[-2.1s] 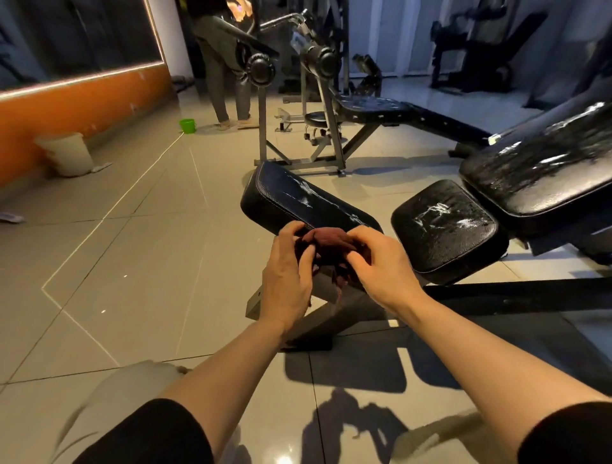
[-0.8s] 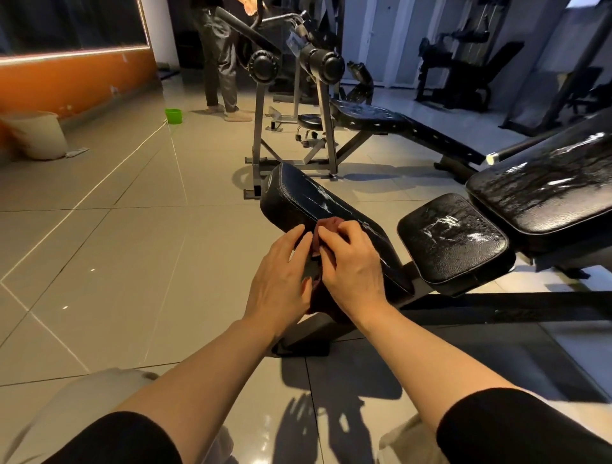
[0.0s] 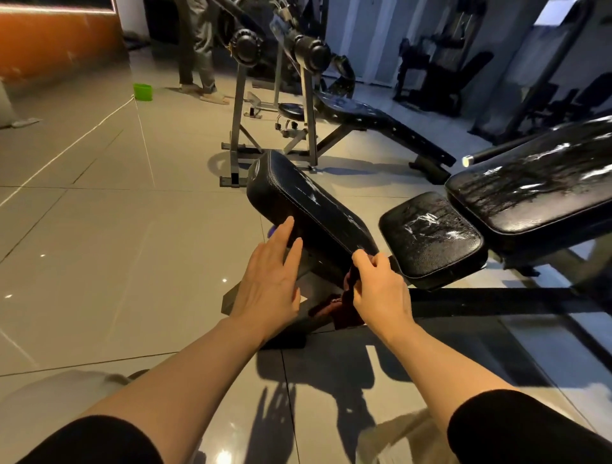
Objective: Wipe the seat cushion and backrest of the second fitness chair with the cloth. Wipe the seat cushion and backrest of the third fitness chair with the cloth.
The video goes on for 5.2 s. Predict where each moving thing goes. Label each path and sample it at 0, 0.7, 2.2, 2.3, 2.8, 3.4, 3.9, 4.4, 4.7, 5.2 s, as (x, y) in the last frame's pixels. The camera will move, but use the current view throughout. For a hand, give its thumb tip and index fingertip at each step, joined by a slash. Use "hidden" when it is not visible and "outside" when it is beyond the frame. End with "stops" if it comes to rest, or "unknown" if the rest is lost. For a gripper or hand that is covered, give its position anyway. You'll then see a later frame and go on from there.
reddish-brown cloth: (346, 295) (357, 273) (264, 198) (259, 190) (254, 169) (257, 186) (254, 185) (250, 177) (249, 170) (249, 178)
left hand: (299, 293)/(298, 237) (320, 313)/(321, 253) (235, 227)/(242, 180) (236, 225)/(244, 180) (235, 210)/(249, 168) (237, 188)/(255, 164) (235, 190)/(254, 163) (232, 189)/(251, 160) (240, 173)/(257, 151) (232, 187)/(256, 155)
right hand: (357, 278)/(357, 253) (374, 311)/(356, 278) (270, 218)/(263, 196) (262, 206)/(258, 187) (250, 193)/(255, 159) (245, 192)/(253, 158) (241, 206)/(255, 160) (236, 200)/(257, 159) (242, 193)/(261, 144) (242, 199)/(260, 150)

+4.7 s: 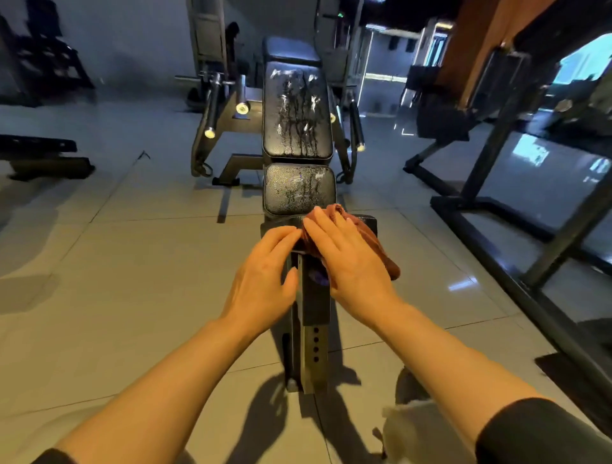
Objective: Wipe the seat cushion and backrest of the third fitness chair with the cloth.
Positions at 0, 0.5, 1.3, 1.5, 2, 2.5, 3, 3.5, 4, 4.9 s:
reddish-brown cloth: (350, 234) (355, 238) (365, 271) (358, 249) (348, 258) (317, 238) (322, 226) (331, 223) (344, 225) (335, 227)
left hand: (292, 269)/(300, 228) (304, 285)/(300, 233) (325, 300)/(320, 241) (326, 303)/(320, 246) (328, 302)/(322, 247) (313, 292)/(300, 237) (312, 284)/(301, 229) (304, 284)/(295, 231) (283, 275)/(285, 231) (307, 289)/(313, 238)
right hand: (324, 271)/(311, 215) (318, 279)/(301, 225) (379, 251)/(369, 214) (368, 272)/(355, 237) (365, 269)/(349, 238) (327, 257)/(313, 239) (315, 245)/(313, 233) (324, 234)/(324, 222) (345, 233)/(339, 226) (340, 249)/(332, 230)

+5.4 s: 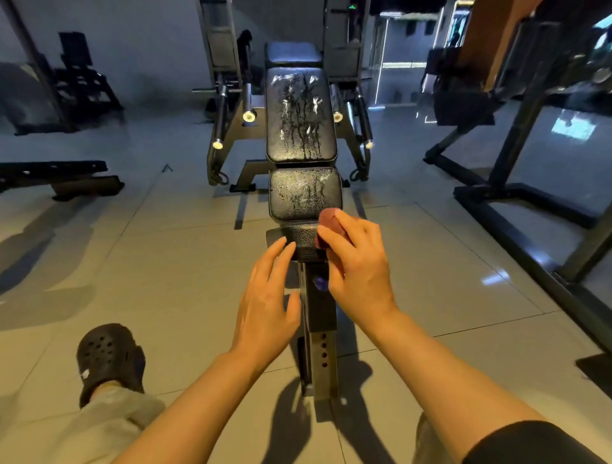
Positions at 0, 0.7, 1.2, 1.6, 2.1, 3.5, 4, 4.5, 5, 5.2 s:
reddish-brown cloth: (329, 226) (334, 271) (301, 274) (278, 248) (279, 261) (260, 252) (255, 257) (253, 261) (230, 254) (246, 248)
left hand: (290, 292)/(289, 242) (286, 279)/(293, 236) (278, 276)/(290, 240) (260, 277)/(278, 234) (242, 267)/(258, 226) (252, 249)/(271, 225) (251, 252)/(269, 228) (251, 257)/(271, 234) (253, 258)/(273, 233) (254, 255)/(272, 228)
right hand: (331, 257)/(324, 229) (353, 244)/(343, 228) (314, 265)/(303, 238) (272, 286)/(268, 256) (264, 303)/(270, 266) (277, 243)/(277, 228) (275, 244)/(276, 230) (275, 238)/(278, 232) (254, 234)/(259, 220) (248, 248)/(248, 244)

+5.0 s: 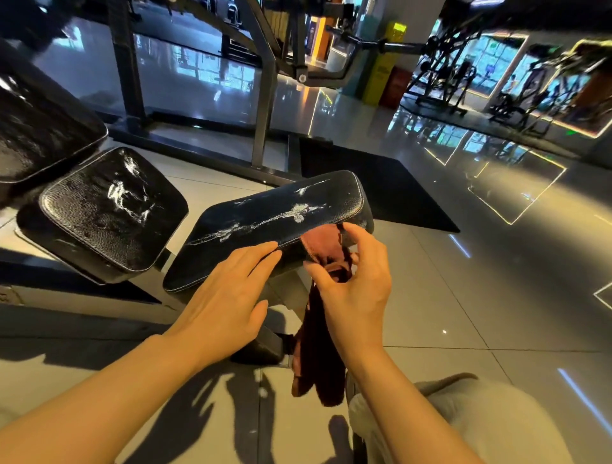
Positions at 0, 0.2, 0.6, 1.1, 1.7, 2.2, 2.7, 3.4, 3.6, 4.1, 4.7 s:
reddish-brown cloth: (319, 301) (318, 278) (326, 292) (358, 271) (344, 243) (349, 260) (351, 249) (332, 258) (299, 295) (340, 243) (325, 259)
left hand: (265, 306)/(277, 251) (278, 295)/(287, 242) (295, 276)/(298, 264) (286, 299)/(295, 265) (272, 296)/(281, 250) (274, 299)/(282, 249) (272, 304)/(282, 254) stops
right hand: (307, 259)/(336, 228) (308, 280)/(327, 269) (329, 284)/(333, 253) (375, 248)/(372, 236) (332, 249)/(347, 220) (358, 232)/(370, 221) (349, 227)/(367, 217) (333, 241)/(337, 228) (304, 277)/(298, 258) (329, 249)/(337, 225) (344, 233)/(355, 219)

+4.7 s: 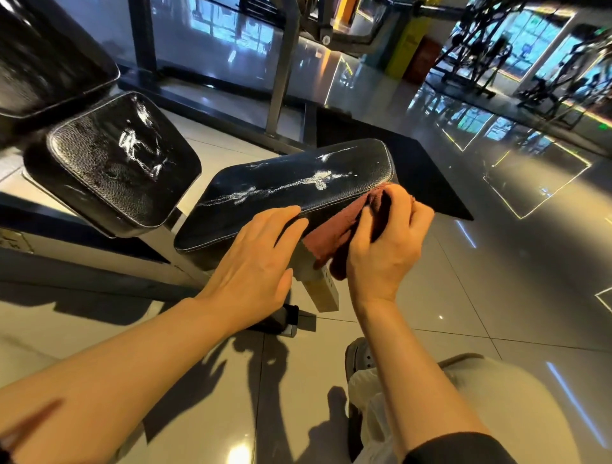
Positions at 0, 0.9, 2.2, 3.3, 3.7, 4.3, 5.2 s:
reddish-brown cloth: (346, 230) (313, 245) (362, 229) (344, 239) (368, 214) (385, 206) (269, 244)
left hand: (285, 274)/(298, 222) (284, 271)/(297, 220) (298, 273)/(314, 223) (300, 277)/(317, 227) (286, 277)/(297, 224) (295, 276)/(305, 223) (241, 273)/(236, 218)
right hand: (370, 203)/(383, 189) (328, 225)/(332, 216) (395, 196)/(398, 193) (345, 237)/(359, 207) (379, 213)/(391, 186) (395, 215)/(413, 184) (273, 260)/(275, 227)

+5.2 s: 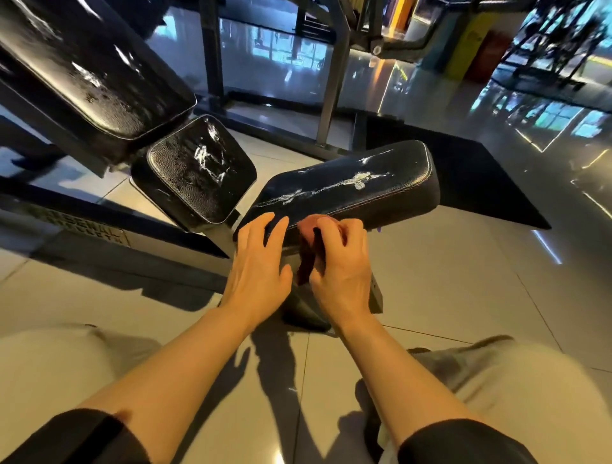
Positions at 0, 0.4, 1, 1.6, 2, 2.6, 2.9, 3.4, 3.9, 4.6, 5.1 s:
reddish-brown cloth: (311, 239) (313, 237) (284, 263) (282, 248) (268, 255) (259, 261) (282, 248) (320, 226) (273, 256) (248, 259) (258, 278)
left hand: (286, 265)/(283, 216) (275, 263)/(286, 218) (255, 264)/(271, 224) (242, 269)/(266, 224) (243, 271)/(268, 231) (239, 268)/(266, 229) (236, 267)/(264, 228) (236, 268)/(263, 226) (227, 262)/(251, 226) (220, 266)/(243, 226) (238, 261)/(261, 226)
right hand: (314, 254)/(315, 223) (308, 251)/(315, 223) (296, 272)/(293, 240) (298, 259)/(301, 228) (274, 264)/(276, 235) (262, 273)/(263, 250) (284, 255)/(290, 233) (312, 237)/(321, 220) (280, 268)/(283, 247) (247, 276)/(246, 252) (265, 283)/(261, 264)

